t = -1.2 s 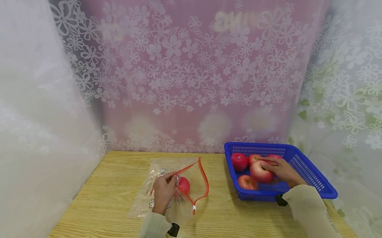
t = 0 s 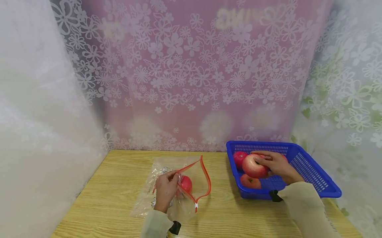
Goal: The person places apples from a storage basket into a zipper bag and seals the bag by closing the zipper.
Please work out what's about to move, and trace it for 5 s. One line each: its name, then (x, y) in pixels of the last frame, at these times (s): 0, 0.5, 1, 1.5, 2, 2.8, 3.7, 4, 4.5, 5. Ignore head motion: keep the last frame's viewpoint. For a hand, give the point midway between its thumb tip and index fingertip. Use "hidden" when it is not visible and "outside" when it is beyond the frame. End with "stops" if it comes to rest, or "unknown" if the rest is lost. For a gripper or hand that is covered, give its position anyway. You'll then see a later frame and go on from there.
large red and cream apple: (255, 166) (249, 167) (242, 168) (234, 168) (225, 171) (216, 175) (207, 181) (205, 182) (203, 183) (202, 182)
right hand: (256, 155) (250, 156) (243, 157) (235, 157) (226, 160) (216, 165) (207, 171) (206, 171) stops

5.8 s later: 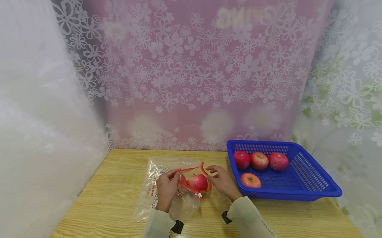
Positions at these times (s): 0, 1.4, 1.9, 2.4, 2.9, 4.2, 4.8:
clear zipper bag with red zip: (177, 188) (177, 188) (177, 188) (177, 188) (177, 187) (180, 184) (184, 179)
large red and cream apple: (198, 183) (198, 183) (198, 183) (198, 183) (198, 183) (193, 181) (183, 184)
left hand: (183, 171) (183, 171) (183, 171) (183, 171) (183, 171) (177, 168) (172, 164)
right hand: (210, 173) (212, 176) (211, 179) (211, 181) (211, 183) (210, 174) (207, 163)

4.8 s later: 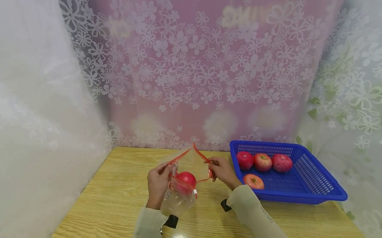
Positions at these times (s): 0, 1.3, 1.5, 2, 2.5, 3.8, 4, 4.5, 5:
large red and cream apple: (185, 183) (181, 190) stops
right hand: (210, 163) (212, 153) (213, 154) (214, 155) (214, 156) (220, 155) (225, 155) (238, 157) (245, 159)

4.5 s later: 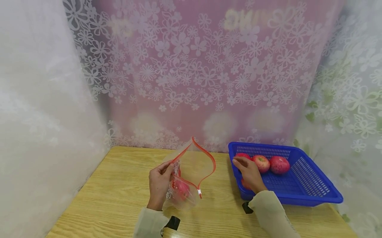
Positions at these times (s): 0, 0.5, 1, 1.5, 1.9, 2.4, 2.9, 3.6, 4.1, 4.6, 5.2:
orange-red apple: (245, 184) (245, 184) (245, 184) (245, 184) (248, 181) (249, 180) (248, 180) (248, 179) (247, 178) (247, 176) (248, 173)
right hand: (237, 158) (243, 161) (247, 167) (248, 174) (250, 178) (249, 181) (248, 182) (248, 182) (248, 181) (247, 178) (248, 171)

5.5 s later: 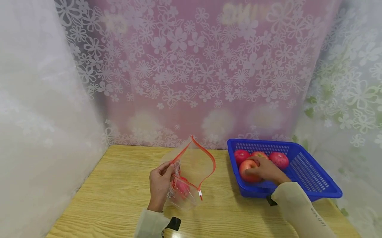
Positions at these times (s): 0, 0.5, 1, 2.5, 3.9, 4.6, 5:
orange-red apple: (250, 171) (246, 164) (240, 159) (221, 152) (203, 161) (198, 166) (197, 168)
right hand: (248, 166) (244, 158) (238, 152) (220, 146) (200, 158) (196, 163) (195, 165)

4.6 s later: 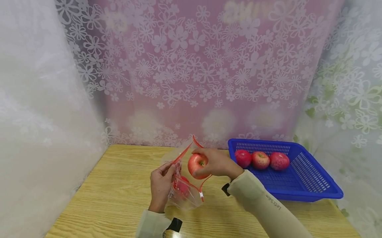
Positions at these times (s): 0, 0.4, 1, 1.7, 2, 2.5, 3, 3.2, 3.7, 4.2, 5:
clear zipper bag with red zip: (187, 177) (186, 176) (187, 176) (190, 181) (191, 181) stops
orange-red apple: (199, 166) (198, 168) (197, 168) (195, 187) (196, 188) (197, 188) stops
left hand: (179, 162) (179, 161) (179, 160) (182, 163) (183, 164) (184, 165) (186, 164) stops
right hand: (196, 163) (196, 165) (196, 166) (206, 152) (212, 148) (225, 145) (240, 141) (245, 139) (254, 136) (261, 137) (272, 140)

